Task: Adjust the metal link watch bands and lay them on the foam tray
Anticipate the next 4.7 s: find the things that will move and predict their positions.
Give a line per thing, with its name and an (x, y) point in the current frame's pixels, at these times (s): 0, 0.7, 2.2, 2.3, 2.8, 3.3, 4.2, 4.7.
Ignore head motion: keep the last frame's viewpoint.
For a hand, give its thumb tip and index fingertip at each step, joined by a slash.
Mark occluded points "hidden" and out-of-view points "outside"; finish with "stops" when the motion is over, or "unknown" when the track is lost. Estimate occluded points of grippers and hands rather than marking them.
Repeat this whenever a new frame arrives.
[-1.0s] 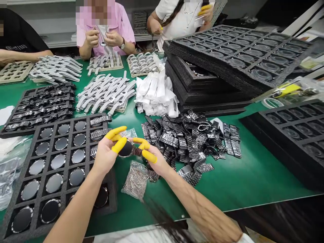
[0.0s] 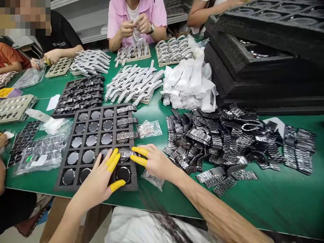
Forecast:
black metal link band: hidden (182, 137) (151, 127) (150, 126) (149, 134) (157, 138) (161, 146) (162, 144)
left hand: (121, 179)/(121, 155) (163, 159)/(169, 129) (159, 122)/(151, 124) (158, 122)/(151, 124) (158, 120)/(152, 127) (161, 129)/(161, 131) (171, 139)/(166, 141) (171, 135)/(165, 140)
right hand: (142, 161)/(129, 158) (177, 138)/(179, 136) (162, 161)/(163, 163) (162, 162)/(162, 163) (165, 156)/(163, 159) (163, 151)/(165, 154) (178, 143)/(176, 142) (175, 144)/(173, 142)

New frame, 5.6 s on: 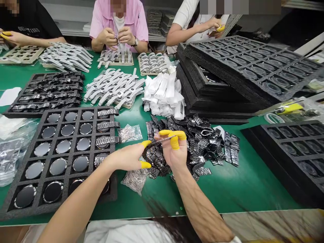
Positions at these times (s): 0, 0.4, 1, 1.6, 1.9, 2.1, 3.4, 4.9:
black metal link band: (153, 145) (169, 140) (165, 147) (152, 147) (152, 148) (151, 148) (154, 152) (134, 135)
round black watch case: (105, 187) (105, 187) (101, 182) (147, 142) (146, 143) (146, 143) (146, 141) (131, 137)
left hand: (152, 166)/(152, 150) (97, 184)/(100, 184) (99, 180)/(102, 176) (137, 146)/(154, 137) (136, 145)/(153, 138) (134, 148)/(152, 138) (147, 145)/(152, 138) (142, 139)/(139, 130)
right hand: (173, 136)/(169, 135) (180, 134)/(175, 136) (169, 138)/(162, 146) (152, 145)/(147, 151) (149, 145)/(145, 153) (149, 146)/(146, 153) (156, 139)/(149, 145) (141, 158)/(139, 159)

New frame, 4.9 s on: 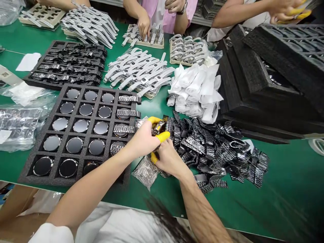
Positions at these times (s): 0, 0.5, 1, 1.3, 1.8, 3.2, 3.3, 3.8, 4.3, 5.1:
black metal link band: (158, 128) (177, 142) (182, 143) (181, 147) (181, 146) (186, 149) (186, 149) (188, 146) (175, 146) (125, 177)
round black watch case: (155, 130) (168, 141) (170, 143) (170, 143) (179, 138) (182, 138) (182, 139) (183, 142) (165, 139) (115, 177)
left hand: (168, 135)/(165, 124) (167, 150)/(175, 136) (174, 153)/(177, 143) (174, 155)/(173, 149) (157, 140)/(178, 135) (175, 149)/(185, 141) (176, 149)/(185, 140) (178, 144)/(184, 139) (156, 138)/(168, 138) (103, 186)/(114, 170)

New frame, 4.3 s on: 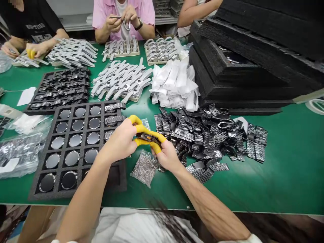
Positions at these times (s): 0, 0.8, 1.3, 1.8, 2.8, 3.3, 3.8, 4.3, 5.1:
black metal link band: (154, 140) (118, 176) (122, 176) stops
round black watch case: (143, 136) (108, 177) (111, 177) stops
black metal link band: hidden hidden hidden (157, 144) (141, 123) (139, 139) (153, 142) (151, 142) (157, 152)
left hand: (139, 137)/(149, 135) (102, 191)/(108, 174) (104, 191)/(111, 174) (145, 147)/(156, 133) (139, 113)/(148, 123) (150, 125)/(146, 125) (159, 134)/(157, 137) (157, 133)/(156, 136) (159, 141)/(167, 145)
right hand: (149, 144)/(145, 135) (124, 182)/(120, 175) (144, 150)/(142, 143) (158, 147)/(156, 147) (159, 149)/(155, 151) (158, 145)/(157, 146) (165, 142)/(165, 140) (163, 139)/(162, 137) (177, 143)/(174, 142)

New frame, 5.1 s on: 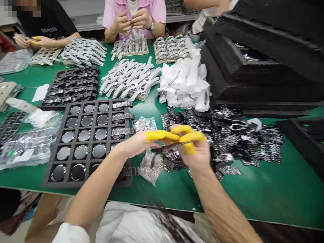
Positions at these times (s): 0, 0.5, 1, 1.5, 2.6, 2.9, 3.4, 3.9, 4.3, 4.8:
black metal link band: (165, 149) (191, 138) (184, 140) (181, 138) (177, 140) (176, 136) (155, 128) (140, 113) (139, 119) (167, 136)
round black watch case: (95, 169) (95, 169) (91, 161) (167, 124) (170, 131) (169, 129) (149, 117) (131, 108) (130, 108) (160, 134)
left hand: (167, 138)/(175, 143) (95, 178)/(96, 168) (96, 160)/(95, 156) (167, 129)/(176, 120) (172, 136)/(182, 130) (170, 136)/(181, 126) (160, 118)/(154, 112) (144, 103)/(141, 108) (140, 104)/(141, 104) (165, 143)/(169, 130)
right hand: (185, 142)/(182, 141) (197, 131)/(189, 134) (189, 132)/(181, 138) (183, 133)/(172, 137) (177, 132)/(172, 138) (178, 129)/(172, 135) (164, 133)/(161, 133) (152, 153)/(152, 153) (154, 153)/(156, 158) (171, 131)/(171, 130)

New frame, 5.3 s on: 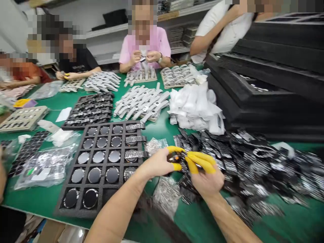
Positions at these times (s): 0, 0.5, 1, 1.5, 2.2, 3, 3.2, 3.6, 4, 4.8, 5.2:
black metal link band: (184, 162) (182, 157) (185, 159) (176, 157) (184, 160) (186, 162) (188, 162) (194, 163) (184, 153) (170, 178) (118, 199)
round black watch case: (175, 157) (171, 154) (174, 158) (169, 148) (179, 153) (179, 153) (180, 154) (183, 157) (169, 146) (160, 171) (108, 199)
left hand: (183, 169)/(186, 152) (178, 164)/(183, 149) (183, 168)/(189, 158) (170, 151)/(179, 144) (168, 154)/(184, 148) (182, 161)/(191, 153) (184, 161)/(192, 154) (182, 150)/(185, 147) (176, 151)/(177, 145) (167, 172)/(163, 160) (107, 196)/(103, 183)
right hand: (187, 158)/(186, 159) (188, 157)/(184, 156) (187, 156)/(182, 146) (197, 158)/(187, 162) (186, 160)/(183, 168) (190, 157)/(186, 164) (189, 157)/(185, 164) (198, 153)/(187, 155) (174, 157)/(173, 150) (178, 189)/(170, 188) (197, 163)/(195, 158)

